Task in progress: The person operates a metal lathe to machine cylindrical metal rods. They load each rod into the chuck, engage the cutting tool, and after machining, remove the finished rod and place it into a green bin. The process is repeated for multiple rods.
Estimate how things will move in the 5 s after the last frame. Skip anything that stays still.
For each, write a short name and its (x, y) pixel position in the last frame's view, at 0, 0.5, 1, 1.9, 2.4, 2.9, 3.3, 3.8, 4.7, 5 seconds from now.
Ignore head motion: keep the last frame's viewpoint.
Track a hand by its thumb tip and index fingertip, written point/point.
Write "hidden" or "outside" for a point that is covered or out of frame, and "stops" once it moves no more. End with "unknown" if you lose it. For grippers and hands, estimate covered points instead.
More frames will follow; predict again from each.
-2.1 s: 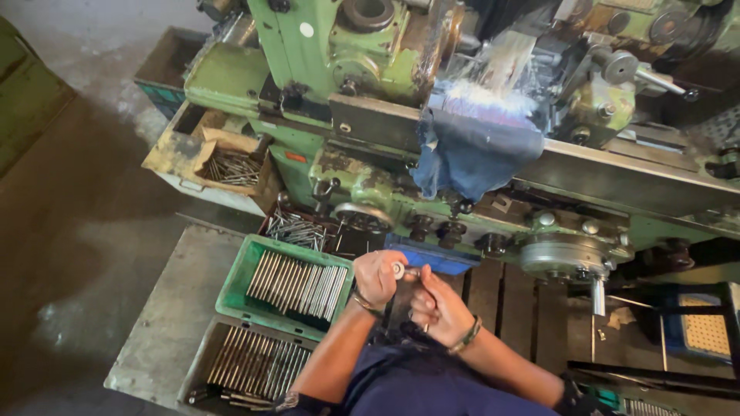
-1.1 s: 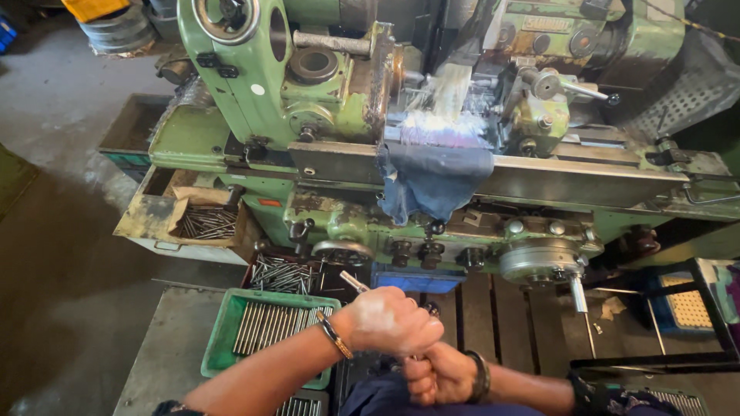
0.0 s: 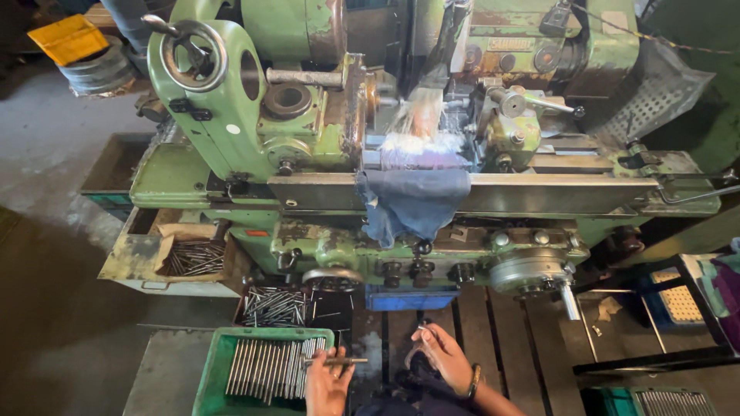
steel rod: (338, 362) (333, 339) (381, 181) (441, 101) (439, 98) (437, 97) (434, 90) (431, 94) (424, 99) (421, 101)
steel rod: hidden hidden (425, 102) (425, 102) hidden hidden hidden hidden (421, 127) (422, 118)
ring-shaped metal drive dog: (310, 362) (306, 338) (355, 166) (422, 98) (419, 95) (418, 94) (414, 87) (411, 92) (403, 97) (396, 99)
small metal tightening tool: (422, 328) (428, 312) (574, 157) hidden hidden hidden hidden hidden hidden hidden
left hand: (319, 352)/(322, 351) (322, 341)/(316, 331) (377, 187)/(373, 185) (429, 97)/(432, 101) (428, 99)/(429, 102) (426, 98)/(429, 103) (421, 90)/(424, 98) (418, 95)/(421, 100) (411, 104)/(415, 106) (410, 104)/(410, 106)
right hand: (426, 333)/(417, 340) (438, 313)/(428, 318) (567, 158)/(562, 153) (559, 109)/(564, 112) (560, 109)/(564, 110) (559, 107)/(563, 109) (560, 108)/(563, 108) (558, 111)/(562, 117) (557, 114)/(561, 116) (629, 97)/(623, 94)

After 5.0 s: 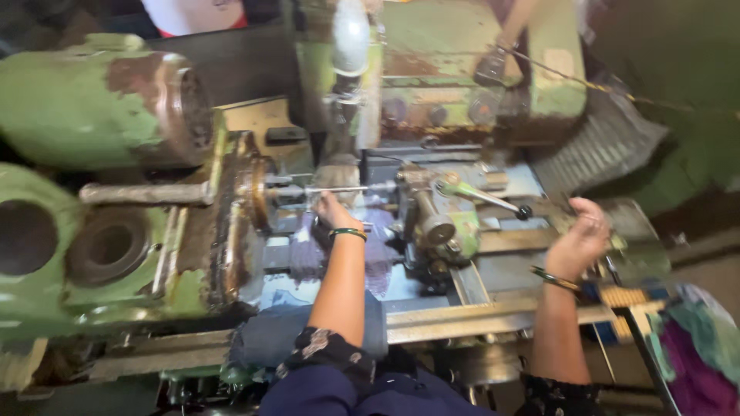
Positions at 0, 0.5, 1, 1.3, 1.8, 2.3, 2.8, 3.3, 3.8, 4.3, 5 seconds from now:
steel rod: (333, 223) (308, 263) outside outside outside outside outside outside outside hidden hidden
ring-shaped metal drive dog: hidden (296, 224) outside outside outside outside outside outside outside outside outside
left hand: (324, 186)/(326, 183) (294, 237)/(287, 207) (164, 402)/(144, 402) outside outside outside outside outside outside outside outside
right hand: (584, 218)/(576, 208) (529, 326)/(530, 324) (514, 332)/(522, 332) (311, 395)/(304, 399) outside outside outside outside outside outside outside

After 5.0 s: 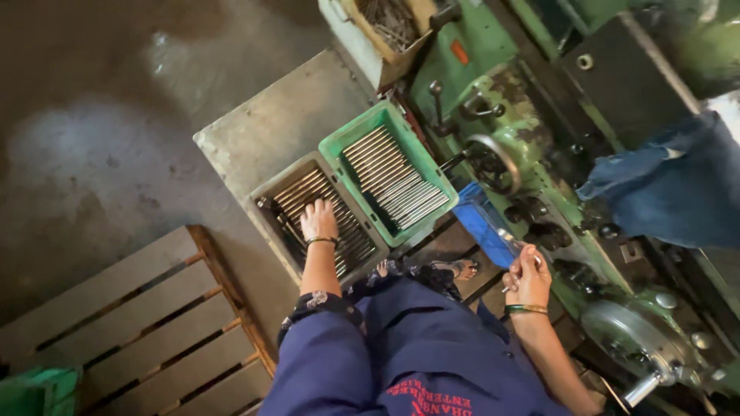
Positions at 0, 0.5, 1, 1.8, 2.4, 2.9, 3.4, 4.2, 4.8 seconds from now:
steel rod: hidden hidden hidden (523, 235) (527, 237) (563, 247) (584, 264) (424, 220) (656, 157)
ring-shaped metal drive dog: (505, 236) (499, 241) (528, 232) (523, 235) (529, 271) hidden hidden (404, 200) (658, 110)
small metal tightening tool: (528, 254) (524, 264) (557, 261) (545, 266) hidden hidden hidden (558, 297) outside
left hand: (329, 212)/(328, 203) (338, 217)/(338, 210) (449, 178)/(444, 201) (518, 207)/(529, 240) (562, 288)/(552, 273) (597, 330)/(595, 317) (601, 351)/(596, 332) (423, 200)/(425, 205) (664, 148)/(663, 131)
right hand: (532, 249)/(523, 251) (524, 257)/(514, 254) (552, 253)/(541, 247) (540, 261)/(535, 252) (544, 284)/(519, 296) (538, 291)/(529, 328) (528, 308)/(522, 331) (556, 301)/(538, 298) outside

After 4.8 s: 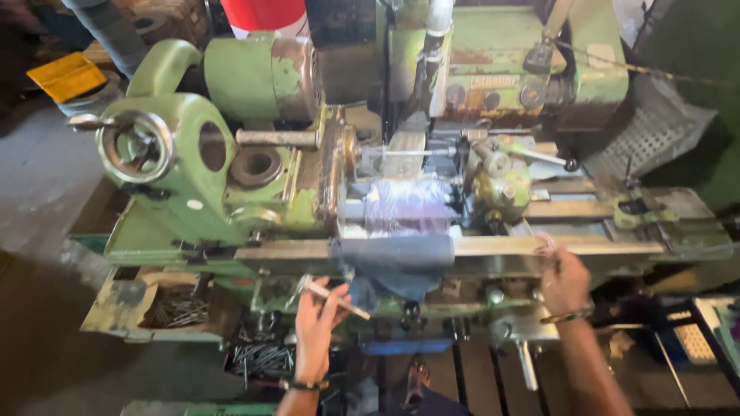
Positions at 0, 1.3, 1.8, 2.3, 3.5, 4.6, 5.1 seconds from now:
steel rod: (405, 153) (405, 153) hidden hidden hidden (446, 153) (344, 236)
steel rod: (338, 300) (424, 152) (423, 152) (420, 150) (409, 154) stops
ring-shaped metal drive dog: (383, 153) (383, 153) (383, 153) hidden hidden (424, 131) (337, 203)
ring-shaped metal drive dog: (305, 284) (400, 156) (398, 157) (395, 155) (386, 158) hidden (380, 150)
left hand: (331, 297)/(327, 283) (413, 145)/(417, 152) (412, 146)/(416, 153) (407, 143)/(410, 150) (399, 148)/(398, 152) (428, 135)/(426, 129) (345, 216)/(345, 206)
right hand: (545, 249)/(545, 250) (552, 159)/(556, 158) (551, 159)/(557, 157) (554, 158)/(558, 156) (552, 159)/(558, 165) (708, 264)/(693, 257) (579, 284)/(586, 283)

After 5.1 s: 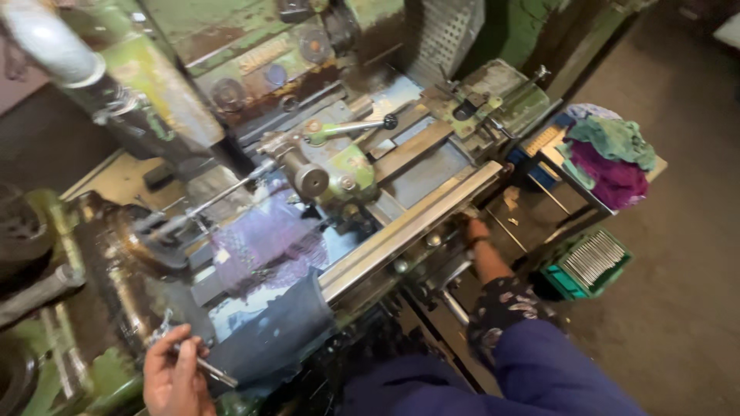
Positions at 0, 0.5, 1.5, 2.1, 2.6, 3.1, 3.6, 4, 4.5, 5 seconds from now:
steel rod: (203, 365) outside outside outside outside hidden hidden hidden hidden hidden
ring-shaped metal drive dog: (165, 336) outside outside outside outside outside outside outside outside outside
left hand: (188, 343)/(180, 328) outside outside outside outside outside outside outside outside outside
right hand: (459, 211)/(464, 205) (338, 367)/(337, 370) outside outside outside outside outside outside outside outside

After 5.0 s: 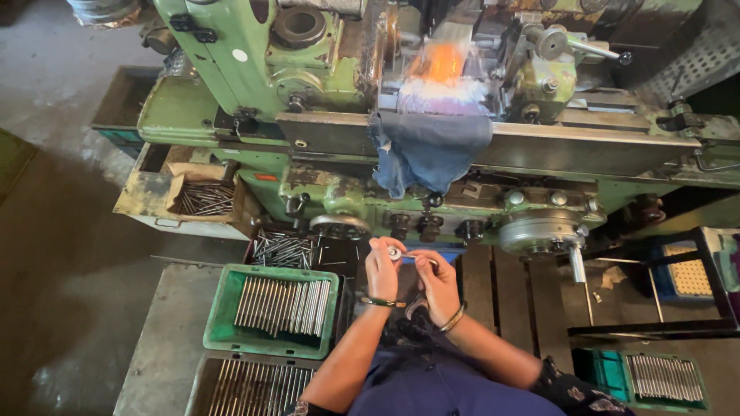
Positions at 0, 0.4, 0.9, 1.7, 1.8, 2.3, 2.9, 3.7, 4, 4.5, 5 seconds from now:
steel rod: (393, 253) (364, 264) (356, 261) (373, 246) (358, 277) (336, 306) (325, 314) (340, 235) (398, 102) (467, 35) (467, 46)
ring-shaped metal drive dog: (394, 253) (394, 278) (386, 265) (374, 247) (338, 257) (310, 306) (296, 313) (310, 230) (370, 83) (441, 31) (443, 43)
small metal tightening tool: (423, 259) hidden hidden (438, 271) (445, 271) (431, 272) (423, 282) (569, 142) (631, 83) hidden hidden
tailstock lever with black knob: (594, 50) (594, 50) (594, 50) (594, 50) (594, 50) (594, 50) (594, 50) (594, 50) (594, 50) (582, 42) (581, 42)
left hand: (375, 237)/(402, 251) (414, 283)/(398, 268) (426, 278)/(409, 278) (391, 251)/(379, 241) (352, 256)/(343, 248) (313, 294)/(317, 297) (307, 301)/(311, 302) (326, 232)/(324, 225) (395, 92)/(389, 90) (459, 22)/(465, 27) (459, 31)/(464, 39)
right hand: (420, 259)/(410, 257) (418, 274)/(411, 295) (414, 276)/(431, 308) (458, 260)/(437, 275) (464, 261)/(443, 275) (445, 261)/(429, 275) (432, 275)/(420, 286) (498, 196)/(486, 197) (625, 82)/(619, 81) (601, 49)/(607, 53) (604, 50)/(607, 52)

